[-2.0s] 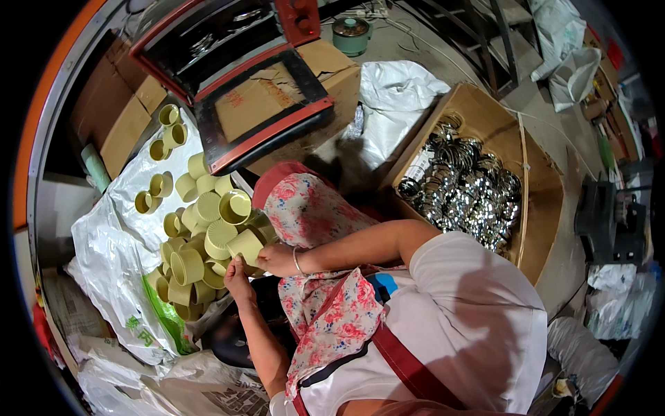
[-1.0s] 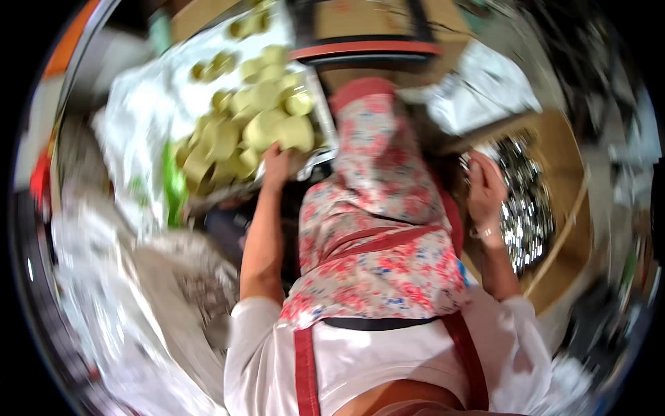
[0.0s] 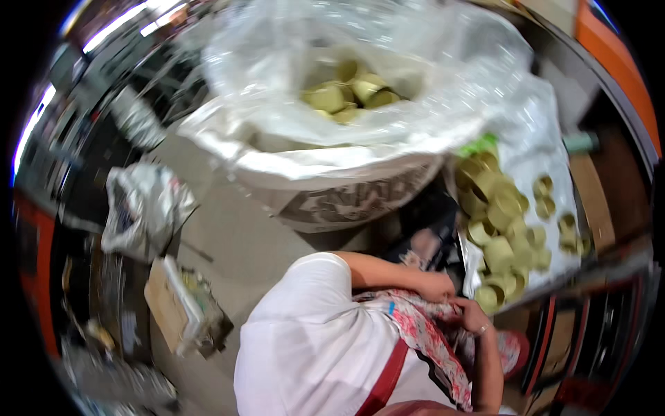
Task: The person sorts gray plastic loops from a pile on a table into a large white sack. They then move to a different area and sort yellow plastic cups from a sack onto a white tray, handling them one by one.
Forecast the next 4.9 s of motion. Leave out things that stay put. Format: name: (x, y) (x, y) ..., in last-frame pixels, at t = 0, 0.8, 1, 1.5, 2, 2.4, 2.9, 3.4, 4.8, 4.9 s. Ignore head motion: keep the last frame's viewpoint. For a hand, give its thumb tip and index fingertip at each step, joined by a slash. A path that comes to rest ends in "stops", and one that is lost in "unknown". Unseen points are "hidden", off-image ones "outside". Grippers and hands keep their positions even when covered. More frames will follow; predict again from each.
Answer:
large white sack with clear plastic liner: (348, 120) (341, 100) (356, 101) (350, 108) (351, 89) (363, 64) (410, 113) stops
left hand: (444, 307)/(449, 303) (290, 91)/(303, 77) (286, 167)/(324, 103) (315, 190)/(381, 170) (361, 137)/(407, 120) (400, 137)/(438, 105) (449, 283)/(467, 281) (466, 280)/(472, 282) (472, 281)/(472, 283) (471, 280)/(473, 284)
right hand: (449, 320)/(449, 308) (465, 249)/(465, 251) (472, 246)/(472, 249) (482, 251)/(482, 254) (471, 271)/(474, 269) (418, 298)/(419, 286) (419, 297)/(428, 299) (458, 342)/(465, 349) (325, 347)/(338, 362) (330, 342)/(348, 360)

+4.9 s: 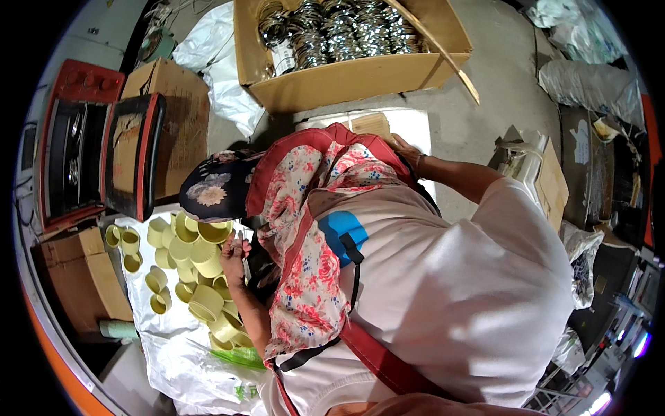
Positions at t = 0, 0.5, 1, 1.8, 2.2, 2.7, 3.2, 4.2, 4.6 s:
cardboard-topped makeshift stool: (372, 129) hidden hidden (329, 183) (352, 183) (359, 189) hidden hidden hidden
gray work glove: hidden hidden hidden hidden hidden hidden hidden (200, 245) (223, 279)
left hand: (239, 239)/(236, 231) (258, 250)/(245, 239) (319, 219)/(316, 208) (325, 204)/(336, 192) (350, 174)/(370, 169) (303, 202)/(323, 195) (313, 185)/(323, 183) (234, 264)/(215, 258) (230, 296)/(229, 291)
right hand: (396, 176)/(377, 152) (323, 145)/(303, 136) (318, 133)/(301, 131) (314, 123)/(306, 127) (308, 107)/(305, 112) (300, 107)/(297, 111) (255, 106)/(253, 109) (170, 238)/(195, 233) (198, 265)/(182, 268)

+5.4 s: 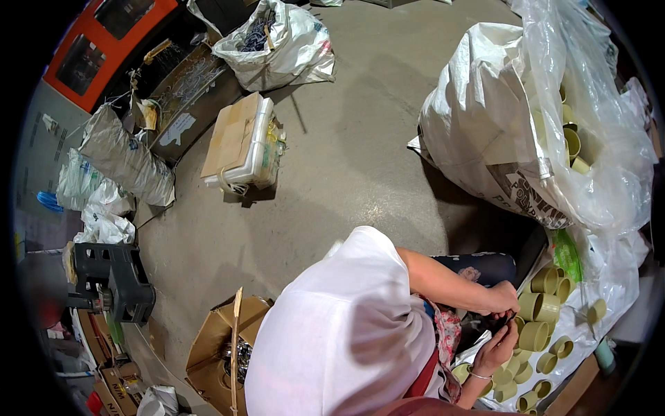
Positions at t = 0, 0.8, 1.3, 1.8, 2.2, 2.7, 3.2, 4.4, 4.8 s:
gray work glove: (503, 321) (532, 321) (527, 327) (521, 333) (516, 337) (517, 347) (529, 351) (508, 344) (498, 352)
left hand: (516, 312)/(511, 314) (507, 358)/(511, 354) (507, 355)/(512, 349) (498, 358)/(502, 352) (510, 355)/(523, 350) (537, 312)/(533, 308) (503, 349)/(508, 343) (500, 350)/(510, 346) (475, 374)/(478, 372)
right hand: (504, 328)/(511, 320) (524, 338)/(527, 329) (502, 331)/(503, 330) (483, 338)/(492, 329) (512, 338)/(518, 327) (533, 373)/(541, 348) (542, 369)/(553, 343) (482, 340)/(481, 342) (491, 332)/(515, 332)

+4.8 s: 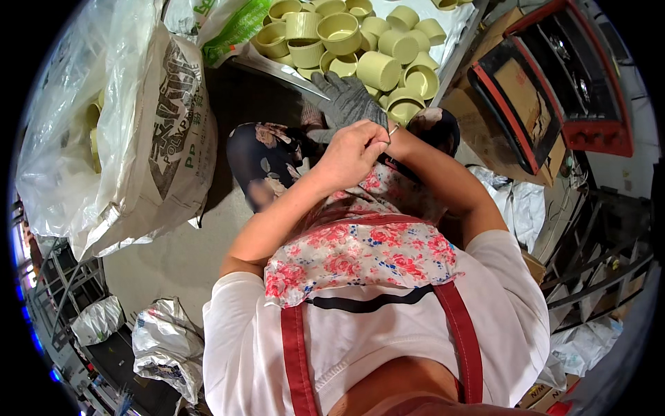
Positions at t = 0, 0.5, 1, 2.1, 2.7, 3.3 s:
gray work glove: (348, 104) (365, 81) (465, 78) (590, 99) (548, 92) (459, 68)
shiny metal ring: hidden hidden (603, 93) (578, 82) (527, 40) (411, 12)
yellow ribbed plastic cup: (302, 28) (302, 28) (302, 28) (302, 28) (301, 27) (304, 51)
left hand: (377, 140)/(375, 134) (366, 126)/(361, 124) (419, 135)/(418, 130) (383, 66)/(381, 62) (325, 45)/(321, 37) (300, 34)/(299, 40)
right hand: (330, 115)/(319, 85) (347, 65)/(345, 49) (445, 51)/(458, 27) (581, 86)/(587, 91) (534, 72)/(533, 68) (431, 51)/(429, 53)

